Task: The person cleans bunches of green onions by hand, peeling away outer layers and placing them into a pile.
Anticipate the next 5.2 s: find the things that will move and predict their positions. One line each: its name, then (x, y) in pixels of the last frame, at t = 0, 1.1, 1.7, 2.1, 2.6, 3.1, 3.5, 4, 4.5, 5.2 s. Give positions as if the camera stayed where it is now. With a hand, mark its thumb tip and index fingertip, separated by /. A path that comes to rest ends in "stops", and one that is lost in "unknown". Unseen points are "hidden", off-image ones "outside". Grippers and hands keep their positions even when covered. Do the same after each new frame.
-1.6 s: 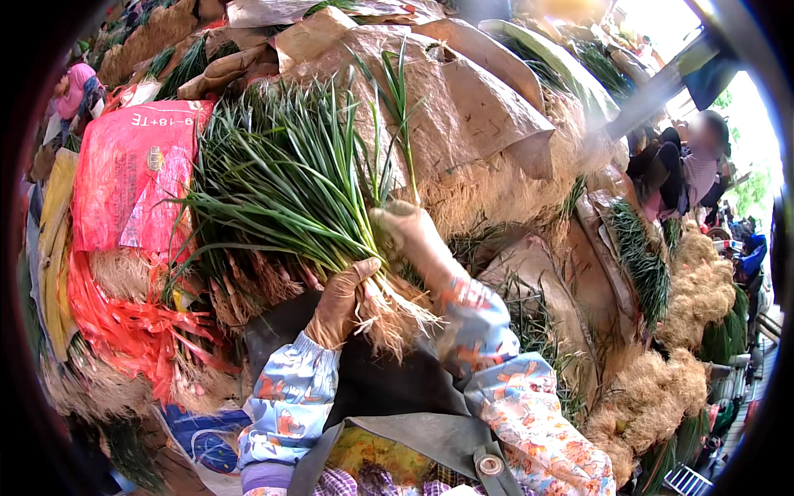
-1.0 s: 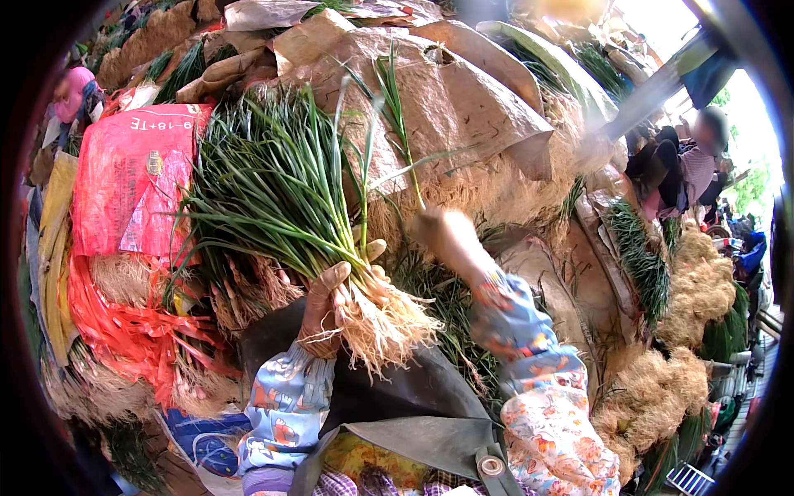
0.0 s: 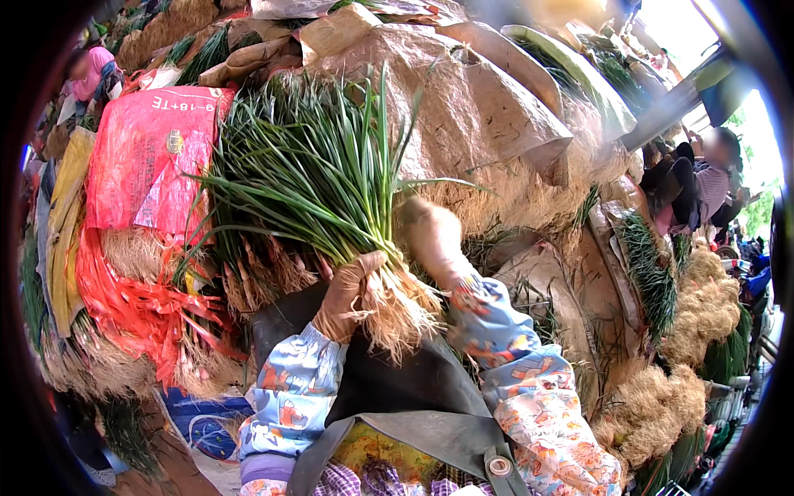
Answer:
bunch of peeled green onions: (347, 223) (348, 221) (277, 267) (300, 223) (284, 158) (265, 146) (241, 73) (215, 124) (350, 154) (282, 151)
large brown sack sheet: (453, 109) (453, 109) (429, 102) (454, 97) (688, 157) (643, 340) (648, 381) (571, 395) (588, 364) (588, 364)
green and tan printed sack: hidden hidden hidden hidden (471, 108) (471, 108) (471, 108) (471, 108) (471, 108) (512, 92)
left hand: (378, 258)/(386, 257) (366, 269)/(390, 253) (287, 284)/(302, 254) (325, 244)/(339, 229) (321, 154)/(330, 157) (273, 137)/(287, 139) (260, 120)/(273, 123) (244, 122)/(259, 123) (360, 159)/(375, 152) (289, 155)/(298, 153)
right hand: (408, 210)/(408, 210) (499, 237)/(490, 210) (520, 153)/(519, 154) (523, 147)/(522, 147) (675, 218)/(668, 213) (666, 404)/(663, 403) (575, 441)/(573, 443) (551, 441)/(550, 444) (517, 276)/(517, 273) (546, 131)/(550, 122)

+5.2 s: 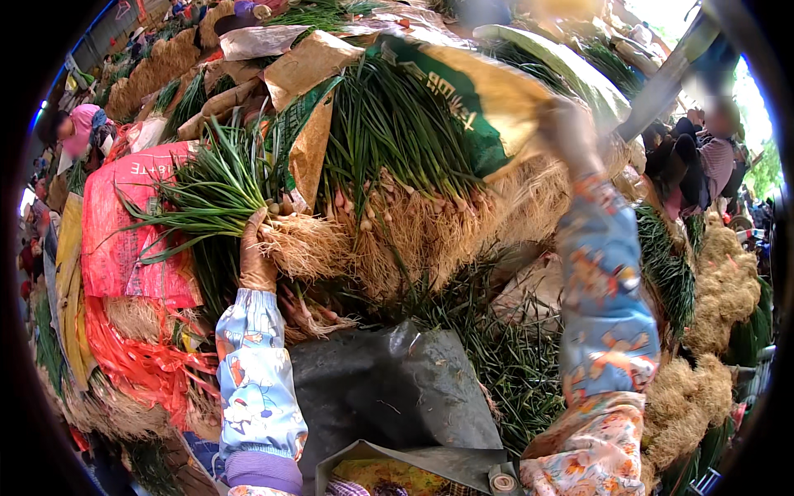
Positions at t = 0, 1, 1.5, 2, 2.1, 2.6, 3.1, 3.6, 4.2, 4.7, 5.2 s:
bunch of peeled green onions: (246, 211) (244, 218) (225, 228) (196, 315) (207, 310) (247, 301) (235, 305) (243, 305) (270, 307) (257, 299) (260, 294)
handful of unpeeled green onions: (403, 167) (397, 171) (374, 151) (341, 180) (362, 178) (408, 144) stops
left hand: (252, 213)/(262, 209) (261, 213)/(272, 207) (242, 223)/(254, 210) (202, 316)/(220, 289) (205, 320)/(225, 291) (252, 315)/(271, 287) (247, 321)/(268, 295) (264, 329)/(284, 299) (283, 327)/(307, 309) (270, 327)/(294, 296) (279, 325)/(301, 290)
right hand: (525, 134)/(528, 123) (404, 186)/(451, 153) (381, 135)/(377, 142) (355, 169)/(378, 151) (376, 149)/(390, 145) (441, 171)/(446, 165) (376, 178)/(383, 176) (335, 201)/(354, 203) (374, 267)/(380, 274) (422, 170)/(437, 162) (386, 162)/(402, 160)

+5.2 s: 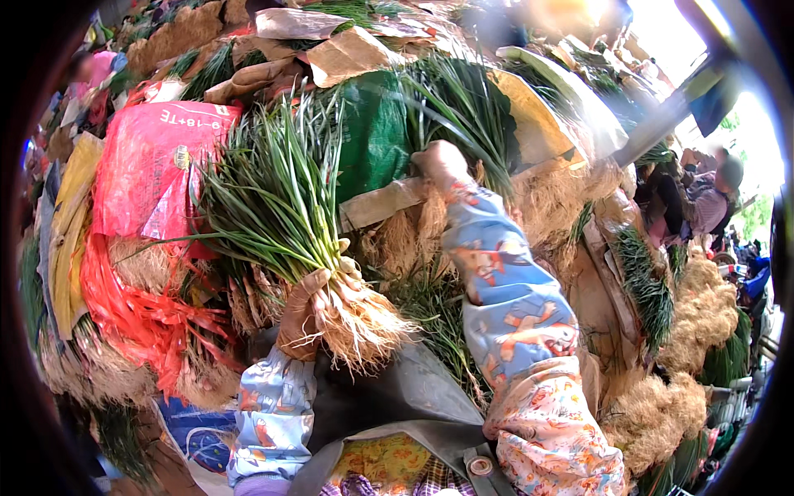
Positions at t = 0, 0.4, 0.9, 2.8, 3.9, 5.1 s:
bunch of peeled green onions: (304, 246) (313, 250) (318, 247) (343, 265) (346, 253) (353, 257)
left hand: (323, 274)/(341, 249) (331, 273)/(351, 251) (332, 273)/(350, 251) (336, 297)/(359, 277) (355, 275)/(380, 251) (375, 277)/(390, 272)
right hand: (418, 154)/(430, 155) (448, 154)/(443, 158) (449, 165)/(454, 164) (482, 285)/(482, 285) (513, 192)/(498, 189) (443, 318)/(440, 311)

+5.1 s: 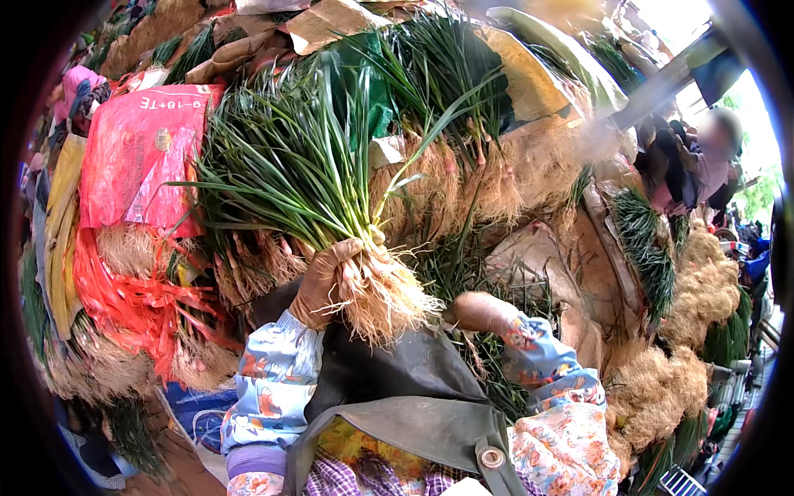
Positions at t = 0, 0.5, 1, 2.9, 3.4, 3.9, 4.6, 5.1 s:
bunch of peeled green onions: (333, 221) (340, 219) (328, 220) (338, 227) (249, 219) (290, 201) (338, 208) (325, 199)
left hand: (355, 240)/(373, 234) (363, 245)/(380, 240) (334, 250)/(364, 235) (343, 264)/(372, 250) (279, 241)/(313, 208) (311, 227)/(339, 198) (349, 231)/(378, 228) (345, 223)/(366, 199)
right hand: (435, 283)/(432, 275) (377, 212)/(370, 207) (412, 280)/(418, 284) (389, 196)/(374, 204) (421, 249)/(424, 241) (464, 104)/(460, 109) (413, 183)/(414, 189) (413, 121)/(428, 126)

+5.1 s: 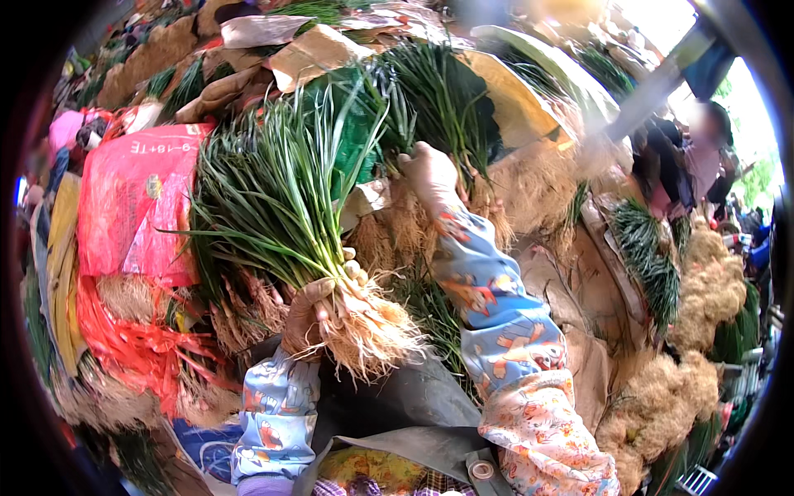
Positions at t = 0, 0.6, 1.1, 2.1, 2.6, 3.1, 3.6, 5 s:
bunch of peeled green onions: (310, 254) (320, 262) (315, 267) (320, 259) (275, 267) (296, 254) (319, 253) (308, 252)
left hand: (330, 279)/(351, 250) (329, 286)/(344, 291) (331, 288)/(351, 294) (327, 294)/(359, 288) (283, 284)/(314, 253) (309, 283)/(333, 251) (336, 274)/(358, 268) (323, 281)/(350, 249)
right hand: (397, 161)/(413, 164) (401, 289)/(403, 294) (345, 227)/(343, 229) (361, 244)/(369, 240) (408, 148)/(417, 149) (391, 146)/(401, 147) (357, 218)/(355, 226) (416, 168)/(423, 166)

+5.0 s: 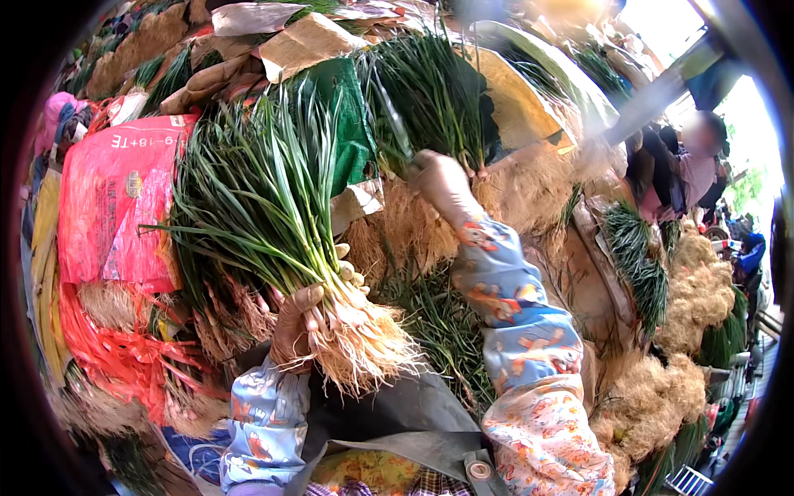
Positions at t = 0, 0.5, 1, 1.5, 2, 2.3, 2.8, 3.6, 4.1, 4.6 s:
bunch of peeled green onions: (300, 258) (305, 259) (319, 260) (317, 258) (324, 261) (325, 262) (319, 262) stops
left hand: (317, 291)/(344, 253) (323, 286)/(344, 251) (329, 288)/(349, 253) (339, 288)/(360, 294) (330, 300)/(365, 268) (339, 295)/(362, 295) (329, 294)/(360, 278) (324, 296)/(345, 280) (327, 296)/(357, 280) (298, 305)/(327, 289)
right hand: (414, 166)/(421, 164) (404, 154)/(420, 154) (446, 149)/(442, 156) (371, 237)/(384, 241) (419, 183)/(427, 180) (360, 242)/(364, 246) (378, 218)/(379, 222) (387, 206)/(386, 213) (371, 218)/(361, 221) (360, 229)/(358, 212)

